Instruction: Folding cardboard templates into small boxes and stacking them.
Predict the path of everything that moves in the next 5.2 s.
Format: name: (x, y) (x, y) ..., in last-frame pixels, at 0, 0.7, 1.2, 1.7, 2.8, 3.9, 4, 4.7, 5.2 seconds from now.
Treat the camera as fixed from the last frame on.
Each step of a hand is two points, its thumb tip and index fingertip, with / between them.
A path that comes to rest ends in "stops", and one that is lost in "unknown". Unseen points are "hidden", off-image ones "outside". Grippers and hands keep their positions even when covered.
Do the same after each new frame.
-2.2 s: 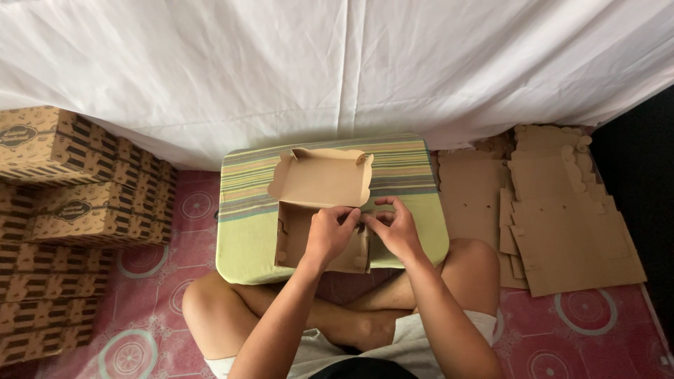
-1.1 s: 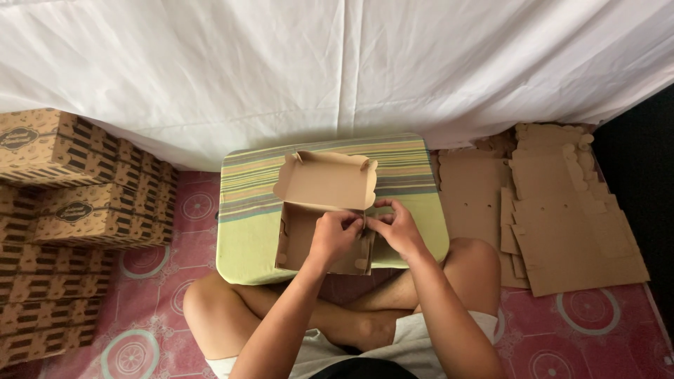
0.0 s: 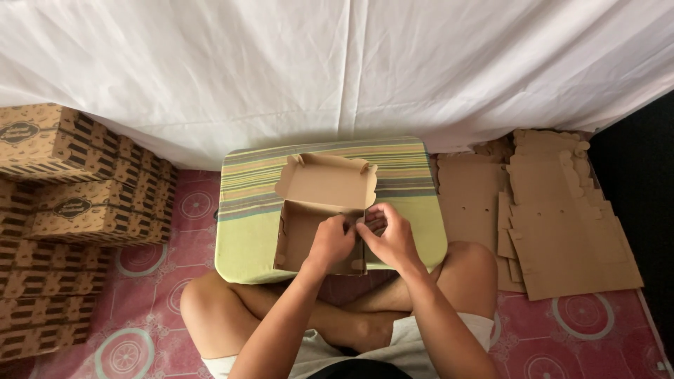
brown printed cardboard box: (324, 212) (369, 209) stops
left hand: (353, 227)/(350, 230) (342, 234)/(322, 221) (334, 237)/(319, 225) (332, 236)/(315, 224) (333, 232)/(312, 225) (335, 233)/(309, 221) (334, 233)/(310, 222) (333, 234)/(314, 223) (337, 234)/(320, 223)
right hand: (357, 226)/(368, 211) (406, 204)/(412, 189) (342, 222)/(345, 212) (342, 219)/(340, 217) (340, 233)/(339, 229) stops

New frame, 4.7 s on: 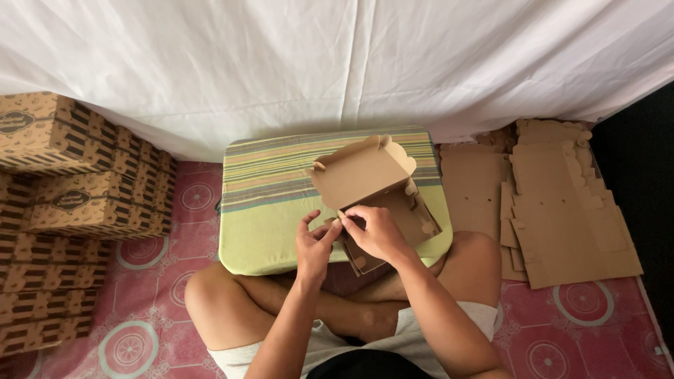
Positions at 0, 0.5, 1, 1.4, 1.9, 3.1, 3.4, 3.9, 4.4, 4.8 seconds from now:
brown printed cardboard box: (376, 200) (376, 201) (376, 200) (378, 199) (376, 198) (355, 210) (342, 196) (339, 223) (333, 225) (333, 224)
left hand: (339, 223)/(319, 213) (343, 223)/(325, 212) (335, 215)/(332, 214) (344, 216)/(334, 213) (339, 216)/(334, 210) (313, 217)/(311, 214) (308, 206)/(297, 201) (339, 206)/(339, 199) (348, 217)/(353, 214) (355, 220)/(352, 213)
right hand: (344, 220)/(343, 215) (344, 220)/(345, 216) (346, 225)/(349, 211) (353, 220)/(357, 205) (363, 214)/(369, 200) (405, 175)/(399, 163) (397, 161)/(400, 145) (365, 195)/(364, 193) (363, 209)/(362, 204) (363, 215)/(359, 211)

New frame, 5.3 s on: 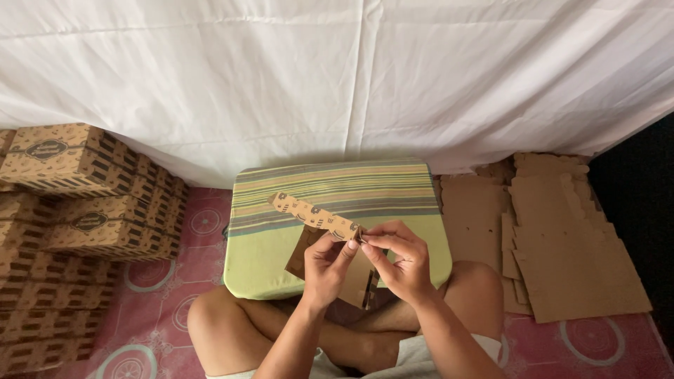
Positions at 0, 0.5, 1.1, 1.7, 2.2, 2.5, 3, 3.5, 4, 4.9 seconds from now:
brown printed cardboard box: (333, 246) (332, 246) (330, 244) (343, 243) (353, 227) (353, 227) (364, 237) (381, 248) stops
left hand: (358, 241)/(358, 237) (353, 241)/(351, 237) (351, 244)/(351, 263) (332, 243)/(329, 242) (310, 199)/(293, 186) (306, 195)/(308, 186) (320, 218)/(316, 215) (347, 245)/(345, 239) (356, 250)/(357, 245) (355, 252)/(355, 246)
right hand: (363, 245)/(364, 241) (363, 248)/(366, 234) (351, 257)/(374, 228) (377, 232)/(387, 214) (409, 203)/(413, 181) (391, 211)/(408, 185) (416, 204)/(420, 211) (364, 248)/(370, 248) stops

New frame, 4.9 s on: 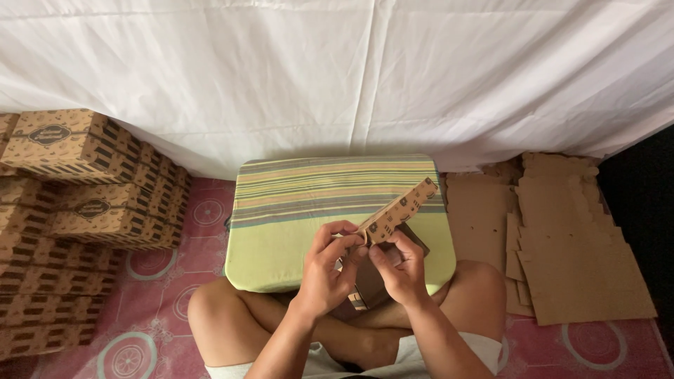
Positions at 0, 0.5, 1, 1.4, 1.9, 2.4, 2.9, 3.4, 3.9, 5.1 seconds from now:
brown printed cardboard box: (385, 242) (386, 243) (386, 243) (388, 243) (390, 243) (359, 229) (358, 236) (356, 237) (356, 241) (357, 232)
left hand: (360, 248)/(362, 242) (366, 253)/(364, 242) (369, 250)/(359, 235) (363, 248)/(366, 240) (364, 247)/(358, 236) (323, 228)/(323, 228) (324, 217)/(322, 216) (312, 201)/(303, 190) (305, 212)/(304, 203) (314, 216)/(307, 201)
right hand: (371, 249)/(371, 247) (375, 250)/(369, 238) (377, 246)/(379, 237) (375, 246)/(371, 236) (378, 239)/(372, 257) (416, 203)/(419, 193) (381, 214)/(383, 213) (393, 204)/(398, 204) (404, 206)/(405, 189) (400, 217)/(403, 198)

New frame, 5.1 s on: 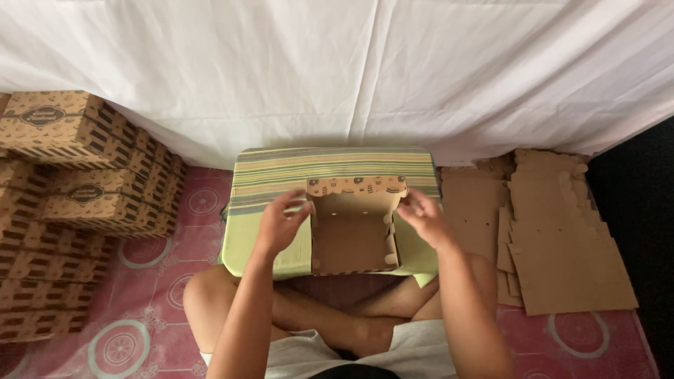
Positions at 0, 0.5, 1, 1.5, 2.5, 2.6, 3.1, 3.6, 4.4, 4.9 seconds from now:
brown printed cardboard box: (355, 223) (354, 215) (356, 219) (358, 238) (354, 202) stops
left hand: (313, 206)/(305, 192) (320, 206)/(320, 205) (314, 214)/(318, 207) (310, 232)/(313, 210) (339, 239)/(303, 202) (342, 231)/(305, 202) (341, 231)/(306, 204) (324, 219)/(313, 214) (325, 230)/(319, 220) (335, 230)/(333, 222)
right hand: (397, 209)/(400, 191) (385, 207)/(388, 207) (397, 215)/(397, 207) (402, 233)/(391, 210) (388, 214)/(405, 198) (389, 214)/(405, 197) (394, 220)/(405, 202) (389, 224)/(402, 207) (390, 237)/(392, 224) (388, 229)/(386, 230)

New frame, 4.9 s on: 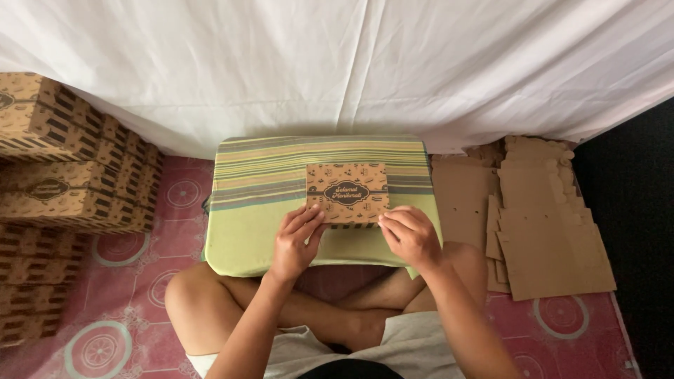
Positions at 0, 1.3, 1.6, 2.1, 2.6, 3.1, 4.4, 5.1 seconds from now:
brown printed cardboard box: (347, 195) (348, 194) (348, 194) (348, 192) (348, 194) (348, 195) (349, 192) (259, 217)
left hand: (326, 223)/(324, 215) (310, 235)/(306, 206) (311, 236)/(299, 198) (315, 167)/(313, 163) (344, 163)/(339, 163) (363, 161)/(358, 161) (315, 172)/(306, 160) (259, 242)/(250, 230)
right hand: (381, 221)/(379, 222) (322, 220)/(321, 223) (310, 224)/(310, 224) (360, 220)/(380, 191) (361, 222)/(376, 195) (362, 223)/(376, 196) (379, 178)/(385, 175) (308, 232)/(313, 202)

